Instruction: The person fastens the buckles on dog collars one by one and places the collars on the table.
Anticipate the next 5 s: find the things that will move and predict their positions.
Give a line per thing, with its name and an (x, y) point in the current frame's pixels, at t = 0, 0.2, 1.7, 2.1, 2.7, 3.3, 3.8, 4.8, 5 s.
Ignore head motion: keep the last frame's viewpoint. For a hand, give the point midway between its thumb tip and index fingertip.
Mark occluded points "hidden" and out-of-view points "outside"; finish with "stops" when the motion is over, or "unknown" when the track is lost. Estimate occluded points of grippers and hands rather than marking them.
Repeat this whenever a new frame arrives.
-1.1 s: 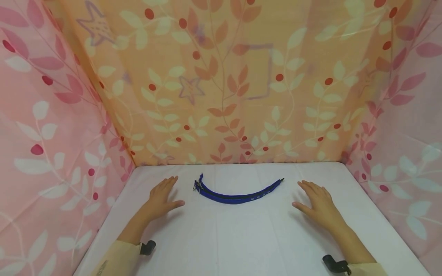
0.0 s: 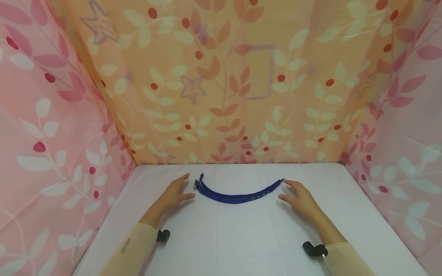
blue dog collar: (235, 201) (235, 201) (235, 209) (234, 213) (233, 215) (235, 214) (239, 215) (249, 235) (248, 238)
left hand: (190, 185) (190, 184) (192, 190) (189, 192) (183, 198) (182, 194) (186, 192) (218, 202) (221, 207)
right hand: (282, 189) (281, 188) (281, 194) (279, 197) (284, 195) (293, 184) (295, 179) (265, 199) (261, 205)

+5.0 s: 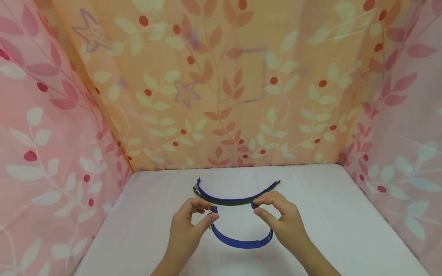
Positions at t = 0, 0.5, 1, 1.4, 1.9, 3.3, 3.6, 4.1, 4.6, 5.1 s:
blue dog collar: (241, 242) (238, 249) (239, 245) (240, 242) (233, 235) (234, 234) (234, 233) (234, 237) (239, 234) (231, 229)
left hand: (214, 211) (223, 219) (232, 231) (234, 233) (223, 222) (232, 229) (230, 226) (229, 225) (228, 225) (219, 217)
right hand: (255, 208) (244, 221) (237, 232) (235, 234) (239, 227) (235, 230) (236, 229) (235, 232) (236, 230) (238, 227)

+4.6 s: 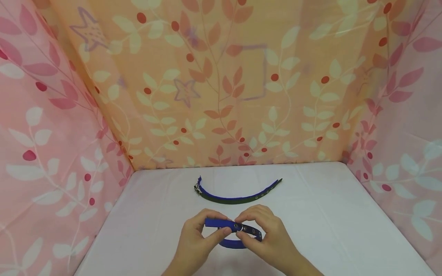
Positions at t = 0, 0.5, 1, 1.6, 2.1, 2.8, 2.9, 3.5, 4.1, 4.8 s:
blue dog collar: (238, 234) (231, 229) (239, 231) (237, 231) (233, 237) (229, 236) stops
left hand: (228, 224) (219, 217) (229, 224) (235, 229) (236, 230) (233, 227) (232, 226) (229, 223) (230, 225) (228, 230)
right hand: (236, 229) (238, 227) (237, 227) (241, 224) (240, 221) (245, 220) (245, 221) (249, 225) (248, 232) (243, 227)

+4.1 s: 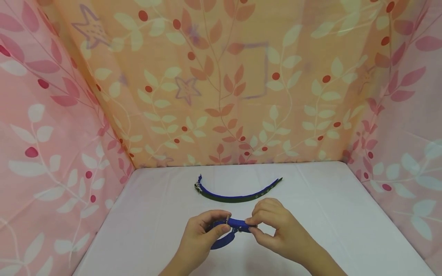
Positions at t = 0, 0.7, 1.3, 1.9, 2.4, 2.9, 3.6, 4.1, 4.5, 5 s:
blue dog collar: (229, 231) (229, 232) (232, 226) (241, 226) (237, 225) (238, 217) (235, 219) (231, 223) (231, 221) (231, 230)
left hand: (230, 223) (228, 228) (227, 222) (215, 211) (208, 207) (217, 207) (231, 220) (227, 220) (229, 219) (232, 222)
right hand: (248, 230) (243, 225) (239, 223) (244, 219) (243, 219) (247, 215) (242, 218) (241, 220) (241, 217) (239, 223)

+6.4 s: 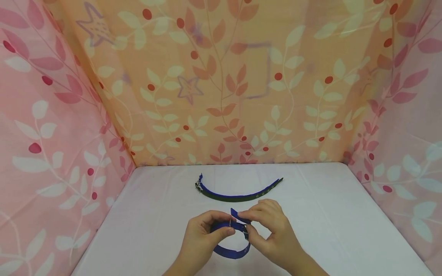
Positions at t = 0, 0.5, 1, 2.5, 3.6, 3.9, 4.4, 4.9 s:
blue dog collar: (231, 237) (231, 239) (230, 239) (231, 234) (230, 221) (235, 217) stops
left hand: (233, 224) (233, 225) (233, 225) (235, 227) (220, 215) (220, 214) (222, 208) (222, 210)
right hand: (243, 224) (246, 227) (245, 228) (240, 225) (248, 223) (250, 224) (252, 226) (248, 221)

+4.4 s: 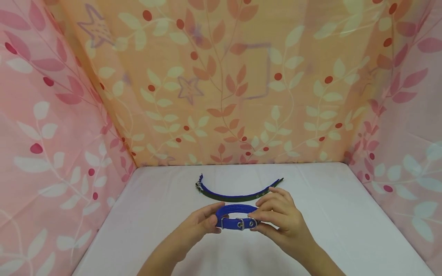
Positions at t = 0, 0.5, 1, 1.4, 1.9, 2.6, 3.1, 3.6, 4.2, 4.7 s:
blue dog collar: (238, 218) (237, 218) (237, 218) (236, 216) (224, 207) (189, 211) (183, 212) (182, 214) stops
left hand: (222, 208) (221, 209) (223, 211) (222, 211) (206, 205) (173, 213) (168, 214) (168, 214) (169, 217) (167, 220)
right hand: (251, 225) (248, 221) (250, 215) (251, 213) (237, 208) (199, 211) (191, 212) (190, 215) stops

